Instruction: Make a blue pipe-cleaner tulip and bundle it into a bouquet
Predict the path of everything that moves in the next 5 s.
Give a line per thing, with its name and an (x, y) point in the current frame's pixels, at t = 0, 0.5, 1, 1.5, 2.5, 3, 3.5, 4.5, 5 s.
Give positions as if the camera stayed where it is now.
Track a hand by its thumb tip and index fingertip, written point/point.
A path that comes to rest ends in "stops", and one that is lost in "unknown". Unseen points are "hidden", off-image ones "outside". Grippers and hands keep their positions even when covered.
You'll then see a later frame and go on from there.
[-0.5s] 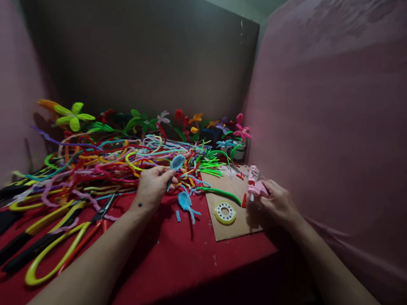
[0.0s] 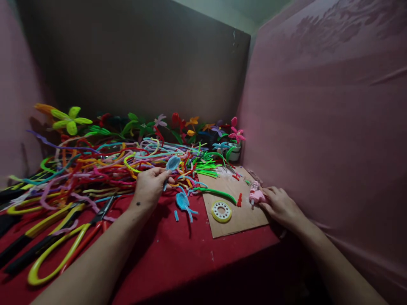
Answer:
pink hot glue gun: (256, 194) (266, 202) stops
blue pipe-cleaner petal: (173, 164) (170, 160) (169, 157) (174, 155) (168, 153) (172, 156) (180, 159) (179, 162) (186, 164)
blue pipe-cleaner tulip head: (182, 202) (181, 201) (186, 184) (183, 181) (173, 188) (189, 163) (196, 163) stops
left hand: (174, 171)/(172, 175) (172, 169)/(171, 175) (172, 167)/(170, 171) (176, 166)/(176, 172) (174, 163)/(171, 165) (173, 164)/(174, 164) (183, 171)/(176, 174) (186, 170)/(186, 168) (189, 175)/(188, 178)
right hand: (262, 200)/(260, 192) (185, 206)/(191, 207) (192, 196)/(187, 191) (190, 187)/(185, 178) (174, 199)/(178, 198) (186, 173)/(191, 174) (191, 170)/(197, 172) (198, 169)/(201, 172) (196, 171)/(196, 169)

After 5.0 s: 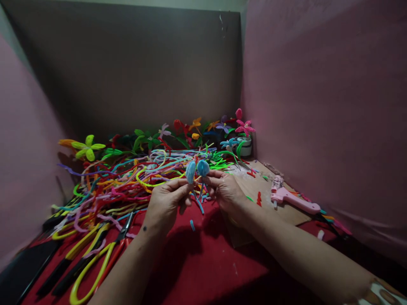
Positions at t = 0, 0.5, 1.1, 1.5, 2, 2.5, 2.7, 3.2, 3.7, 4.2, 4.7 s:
blue pipe-cleaner petal: (191, 172) (195, 173) (198, 175) (198, 175) (194, 175) (193, 177) (194, 179) (195, 175) (189, 184) (188, 187) (187, 188)
blue pipe-cleaner tulip head: (203, 169) (204, 169) (203, 171) (200, 173) (195, 174) (194, 176) (196, 178) (195, 175) (189, 184) (189, 187) (188, 188)
left hand: (195, 184)/(195, 186) (195, 185)/(195, 185) (198, 189)/(200, 188) (199, 190)/(200, 191) (197, 189)/(199, 191) (197, 189)/(191, 190) (193, 189)/(190, 194) (190, 180)/(186, 180) (185, 181)/(185, 173) (185, 181)/(185, 177) (182, 183)/(184, 178)
right hand: (202, 178)/(203, 175) (201, 178)/(206, 178) (201, 179)/(205, 178) (201, 183)/(205, 180) (200, 189)/(200, 185) (196, 190)/(199, 186) (197, 189)/(198, 188) (198, 186)/(196, 187) (194, 194)/(192, 195) (195, 196)/(189, 199) (196, 196)/(194, 199)

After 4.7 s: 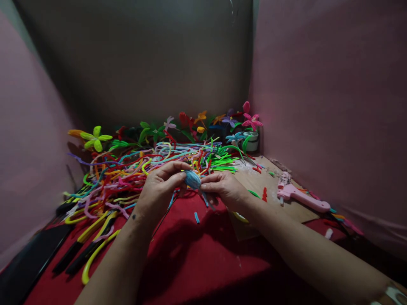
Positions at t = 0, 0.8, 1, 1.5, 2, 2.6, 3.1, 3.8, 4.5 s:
left hand: (187, 175)/(189, 170) (187, 178)/(190, 172) (188, 175)/(190, 171) (193, 176)/(192, 172) stops
right hand: (201, 189)/(199, 192) (204, 185)/(200, 177) (205, 184)/(200, 178) (199, 185)/(200, 179) (200, 185)/(196, 174) (201, 185)/(194, 180) (200, 188)/(196, 179) (202, 187)/(200, 187) (204, 182)/(199, 182)

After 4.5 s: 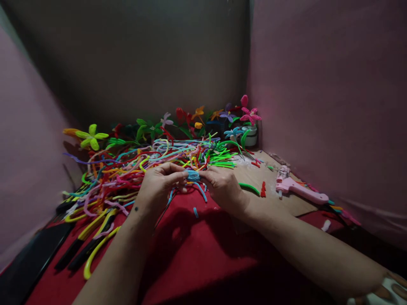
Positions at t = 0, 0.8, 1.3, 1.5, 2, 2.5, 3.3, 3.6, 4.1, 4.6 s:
blue pipe-cleaner petal: (192, 175) (193, 169) (193, 170) (192, 171) (193, 172) (193, 178) (191, 182) (192, 184) (189, 185) (193, 172)
blue pipe-cleaner tulip head: (193, 175) (194, 169) (195, 170) (193, 171) (194, 172) (194, 178) (193, 182) (193, 184) (190, 185) (194, 172)
left hand: (190, 174)/(184, 173) (185, 167)/(185, 164) (189, 171)/(186, 169) (180, 164)/(179, 169) (185, 168)/(186, 162) (187, 170)/(186, 167) (186, 172)/(185, 172) (186, 174)/(185, 175) (185, 177)/(184, 174) (190, 171)/(189, 166)
right hand: (201, 178)/(197, 178) (199, 178)/(199, 179) (199, 181)/(201, 181) (199, 182)/(201, 181) (202, 184)/(203, 184) (202, 189)/(203, 189) (199, 193)/(201, 195) (199, 194)/(199, 196) (195, 195)/(196, 198) (204, 178)/(198, 180)

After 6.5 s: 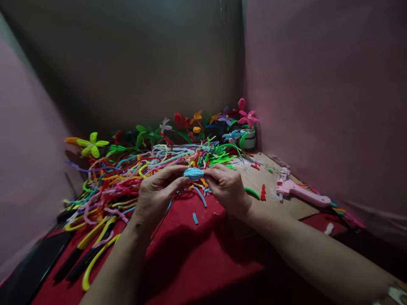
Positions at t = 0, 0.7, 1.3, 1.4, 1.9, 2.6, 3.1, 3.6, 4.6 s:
blue pipe-cleaner petal: (193, 174) (193, 180) (191, 187) (191, 187) (191, 177) (194, 180) (193, 181) (192, 183) (194, 181)
blue pipe-cleaner tulip head: (195, 174) (195, 180) (192, 187) (192, 187) (193, 176) (195, 180) (194, 180) (193, 183) (196, 180)
left hand: (189, 178)/(187, 169) (189, 181)/(188, 176) (186, 181)/(187, 183) (187, 181)/(188, 183) (191, 179)/(190, 174) (187, 179)/(189, 174) (187, 178)/(187, 178) (186, 181)/(186, 181) (189, 177)/(190, 178)
right hand: (205, 177)/(199, 177) (200, 183)/(195, 185) (199, 196)/(199, 200) (198, 197)/(199, 201) (198, 182)/(194, 187) (199, 185)/(198, 192) (201, 183)/(198, 187) (200, 186)/(199, 188) (202, 182)/(201, 187)

